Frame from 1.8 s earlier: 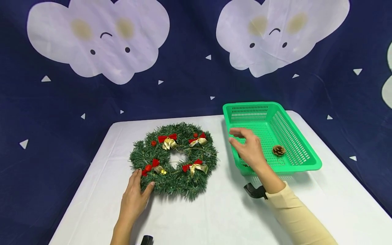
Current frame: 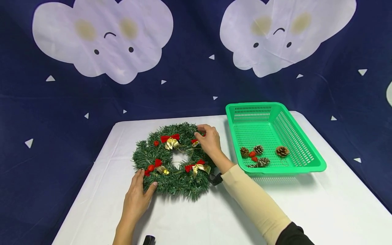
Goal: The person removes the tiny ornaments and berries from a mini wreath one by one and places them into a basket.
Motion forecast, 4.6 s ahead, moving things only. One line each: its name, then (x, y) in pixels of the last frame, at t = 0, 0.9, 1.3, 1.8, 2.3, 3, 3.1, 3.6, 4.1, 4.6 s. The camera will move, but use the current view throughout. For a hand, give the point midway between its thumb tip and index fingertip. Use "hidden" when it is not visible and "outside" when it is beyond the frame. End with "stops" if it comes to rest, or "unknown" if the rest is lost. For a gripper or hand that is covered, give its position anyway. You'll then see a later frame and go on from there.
small red berry: hidden hidden (200, 135) (200, 135) (200, 135) (196, 131) (197, 130) (201, 128) (209, 129) (222, 130)
right hand: (196, 130) (197, 132) (198, 134) (198, 135) (197, 134) (195, 131) (196, 130) (200, 128) (208, 128) (221, 130)

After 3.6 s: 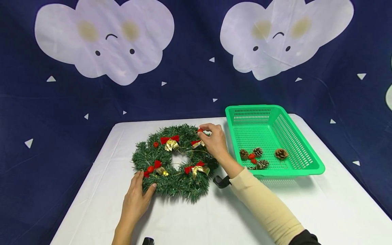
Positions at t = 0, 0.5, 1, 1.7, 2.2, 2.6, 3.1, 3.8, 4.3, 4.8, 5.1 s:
small red berry: (200, 130) (208, 130) (222, 132) (237, 137) (246, 142) (252, 144) (255, 148) (255, 152) (244, 164) stops
right hand: (199, 130) (207, 130) (221, 132) (236, 136) (245, 141) (251, 143) (255, 148) (257, 151) (254, 145) (239, 140) (228, 138)

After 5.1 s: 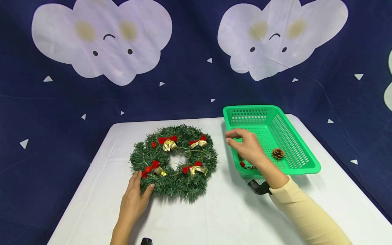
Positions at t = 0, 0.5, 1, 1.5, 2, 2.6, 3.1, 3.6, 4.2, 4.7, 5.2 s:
small red berry: (154, 145) (154, 145) (154, 145) (154, 145) (154, 145) (154, 145) hidden hidden (154, 144) (153, 142) (155, 135)
right hand: (226, 138) (203, 140) (187, 137) (173, 136) (160, 138) (153, 139) (151, 141) (151, 143) (152, 145) (152, 143) (153, 136)

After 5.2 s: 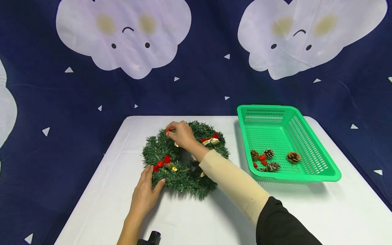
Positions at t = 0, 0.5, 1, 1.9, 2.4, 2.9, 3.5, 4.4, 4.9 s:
small red berry: (168, 131) (173, 129) (184, 129) (206, 134) (224, 138) (244, 139) (260, 140) (268, 146) (271, 148)
right hand: (166, 131) (171, 129) (182, 130) (205, 134) (223, 138) (243, 139) (259, 139) (268, 145) (270, 149)

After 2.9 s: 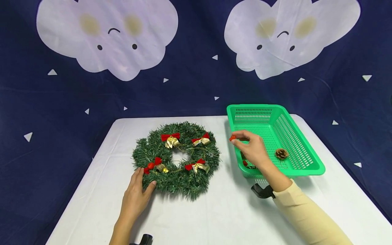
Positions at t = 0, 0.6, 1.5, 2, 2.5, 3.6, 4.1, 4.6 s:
small red berry: (233, 138) (248, 138) (257, 144) (260, 145) (259, 148) (249, 165) stops
right hand: (232, 137) (248, 137) (257, 143) (259, 147) (259, 150) (259, 147) (253, 144) (244, 143)

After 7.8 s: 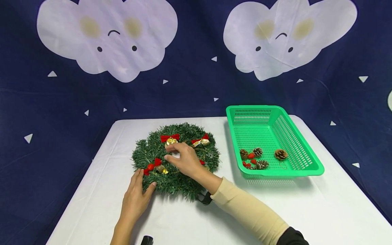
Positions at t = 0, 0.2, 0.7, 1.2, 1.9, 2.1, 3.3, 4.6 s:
small red berry: (151, 167) (151, 167) (151, 167) (151, 167) (150, 167) (150, 167) (158, 160) (193, 146)
right hand: (165, 153) (162, 156) (153, 161) (149, 164) (149, 166) (149, 167) (157, 160) (193, 147)

